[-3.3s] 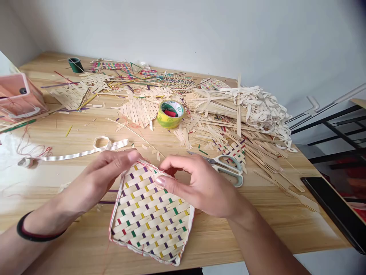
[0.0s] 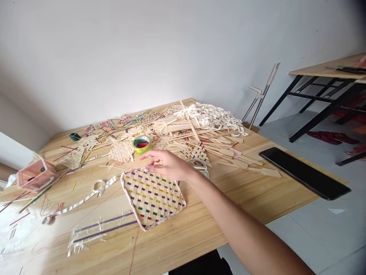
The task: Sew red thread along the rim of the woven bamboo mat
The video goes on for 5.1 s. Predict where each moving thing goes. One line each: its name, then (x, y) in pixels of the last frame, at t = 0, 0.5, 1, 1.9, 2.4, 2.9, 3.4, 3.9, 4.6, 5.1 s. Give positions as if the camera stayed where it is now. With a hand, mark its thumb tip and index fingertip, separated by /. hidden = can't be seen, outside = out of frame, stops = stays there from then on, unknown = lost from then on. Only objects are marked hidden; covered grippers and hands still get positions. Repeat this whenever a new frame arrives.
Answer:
square woven bamboo mat with white rim: (153, 197) (145, 209) (139, 213) (132, 226) (134, 214) (136, 198) (144, 188) (147, 197) (150, 185) (148, 189)
red sewing thread: (134, 248) (131, 267) (131, 255) (127, 251) (124, 248) (121, 245) (118, 243) (93, 223) (91, 219) (99, 224)
right hand: (143, 171)/(139, 162) (137, 178)/(132, 172) (132, 177)/(130, 177) (139, 167)/(137, 169) (138, 186)/(137, 168) (141, 173)/(142, 156) (147, 166)/(146, 149) (143, 174)/(149, 174) (148, 156)/(153, 159) (144, 167)/(145, 165)

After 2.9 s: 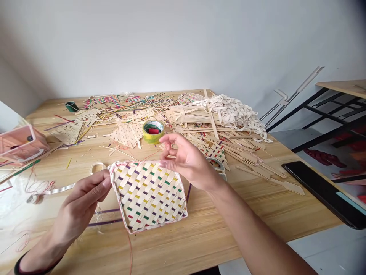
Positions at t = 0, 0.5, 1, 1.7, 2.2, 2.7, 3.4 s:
square woven bamboo mat with white rim: (149, 196) (156, 183) (159, 194) (167, 182) (161, 185) (162, 201) (171, 171)
red sewing thread: (126, 253) (121, 246) (90, 218) (87, 212) (98, 219) (96, 226) (99, 230)
right hand: (158, 166)/(160, 144) (161, 156)/(163, 136) (157, 166)/(161, 167) (171, 146)/(172, 150) (159, 158)/(159, 155) (154, 175)/(160, 177) (174, 143)/(174, 149)

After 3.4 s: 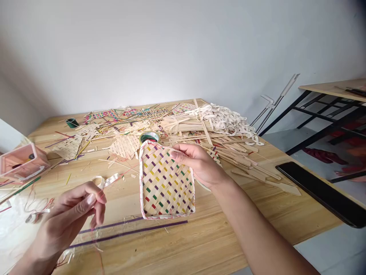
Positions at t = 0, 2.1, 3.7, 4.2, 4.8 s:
square woven bamboo mat with white rim: (166, 181) (185, 183) (176, 219) (181, 218) (176, 222)
sewing needle: hidden hidden (138, 183) (152, 182) (143, 67)
red sewing thread: (98, 244) (118, 245) outside outside hidden
left hand: (96, 194)/(102, 207) outside/(23, 270) (126, 183)/(130, 178) (147, 166)/(151, 171) (143, 249)/(150, 240)
right hand: (167, 154)/(168, 159) (174, 163)/(171, 159) (153, 203)/(140, 188) (156, 190)/(150, 191) (140, 80)/(140, 99)

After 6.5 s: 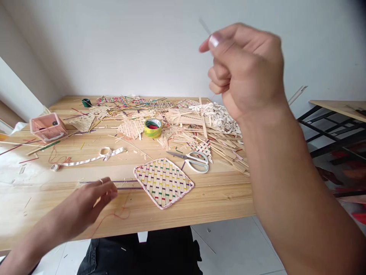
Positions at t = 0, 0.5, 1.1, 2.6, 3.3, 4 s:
square woven bamboo mat with white rim: (164, 183) (166, 180) (162, 178) (160, 182) (161, 189) (161, 190)
sewing needle: (206, 28) (154, 154) (151, 162) (156, 163) (155, 169) (153, 171)
red sewing thread: (118, 212) (123, 209) (124, 203) (127, 193) (128, 194) (127, 197)
left hand: (115, 191)/(117, 199) (144, 164)/(145, 165) (142, 164)/(143, 171) (151, 169)/(150, 176) (153, 173)/(152, 180) (153, 172)/(154, 179)
right hand: (207, 42)/(206, 52) (156, 152)/(156, 156) (154, 160)/(155, 164) (159, 160)/(162, 166) (161, 165)/(164, 170) (156, 167)/(160, 173)

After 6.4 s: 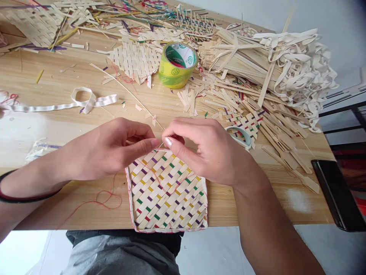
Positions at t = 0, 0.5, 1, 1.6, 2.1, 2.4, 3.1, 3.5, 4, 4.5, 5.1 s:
square woven bamboo mat with white rim: (168, 191) (167, 192) (168, 193) (164, 193) (161, 196) (159, 198) (159, 197) (164, 196) (168, 189) (165, 191) (163, 192)
sewing needle: (160, 146) (159, 148) (159, 149) (154, 151) (154, 154) (153, 155) (157, 153) (155, 151) stops
left hand: (161, 145)/(146, 160) (157, 152)/(156, 159) (156, 153)/(153, 161) (149, 153)/(142, 165) (146, 155)/(141, 166) (147, 156)/(140, 166) (151, 157)/(144, 167) (154, 154)/(150, 164) (153, 150)/(149, 159) (153, 151)/(149, 160) (147, 150)/(143, 161)
right hand: (168, 139)/(170, 152) (168, 141)/(171, 154) (164, 142)/(168, 154) (156, 146)/(160, 153) (156, 150)/(166, 163) (154, 151)/(167, 164) (160, 148)/(162, 155) (152, 148)/(162, 153) (153, 142)/(169, 150) (155, 143)/(169, 155) (155, 144)/(168, 156)

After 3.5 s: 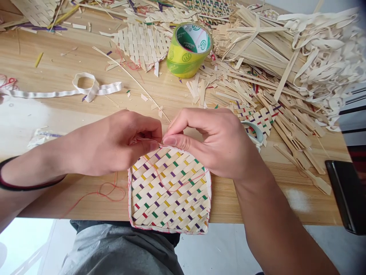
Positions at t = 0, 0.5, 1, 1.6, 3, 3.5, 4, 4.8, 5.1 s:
square woven bamboo mat with white rim: (169, 190) (174, 184) (171, 185) (169, 186) (175, 184) (188, 174) (225, 181) (240, 190) (242, 192)
red sewing thread: (111, 191) (110, 190) (111, 190) (112, 190) (111, 191) (110, 196) (102, 200) (96, 204) (100, 204)
left hand: (160, 147)/(155, 157) (159, 142)/(155, 152) (159, 144)/(155, 153) (152, 143)/(148, 153) (158, 138)/(148, 151) (165, 130)/(156, 146) (165, 116)/(156, 133) (165, 117)/(157, 135) (160, 120)/(158, 135)
right hand: (158, 139)/(170, 146) (161, 133)/(178, 143) (162, 134)/(177, 148) (162, 136)/(176, 149) (169, 132)/(170, 141) (202, 90)/(177, 116) (167, 144)/(161, 136) (167, 142)/(172, 137) (167, 143)/(176, 140)

